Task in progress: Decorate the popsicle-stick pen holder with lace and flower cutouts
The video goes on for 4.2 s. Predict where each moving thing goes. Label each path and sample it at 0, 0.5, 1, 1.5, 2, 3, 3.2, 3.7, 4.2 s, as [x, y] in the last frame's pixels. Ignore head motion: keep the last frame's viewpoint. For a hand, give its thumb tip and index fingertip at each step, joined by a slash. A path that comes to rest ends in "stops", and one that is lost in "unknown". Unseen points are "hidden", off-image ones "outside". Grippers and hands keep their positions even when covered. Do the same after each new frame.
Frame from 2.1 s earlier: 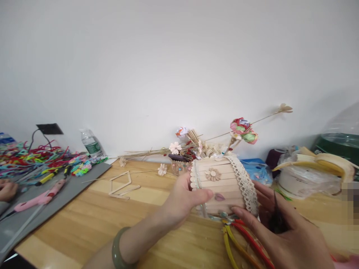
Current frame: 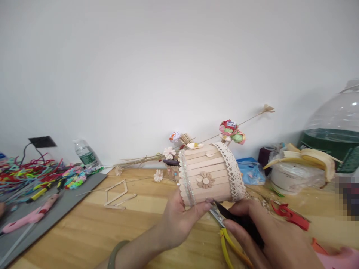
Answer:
lace-trimmed popsicle-stick pen holder: [211, 175] [210, 178] [209, 178] [208, 185] [207, 187] [208, 187] [208, 187] [209, 184] [210, 183]
black utility knife: [241, 223] [244, 221] [240, 220] [236, 215] [234, 214] [233, 214] [232, 214] [248, 213] [258, 204]
left hand: [211, 202]/[215, 191] [214, 205]/[217, 185] [214, 204]/[216, 189] [216, 210]/[208, 181] [218, 211]/[208, 184] [216, 211]/[213, 187] [216, 211]/[214, 187] [212, 204]/[212, 186] [211, 193]/[206, 180]
right hand: [229, 219]/[233, 215] [226, 216]/[235, 210] [235, 210]/[232, 220] [235, 212]/[236, 217] [233, 214]/[237, 222] [239, 213]/[233, 218] [239, 213]/[232, 219] [250, 204]/[240, 208] [250, 203]/[240, 181]

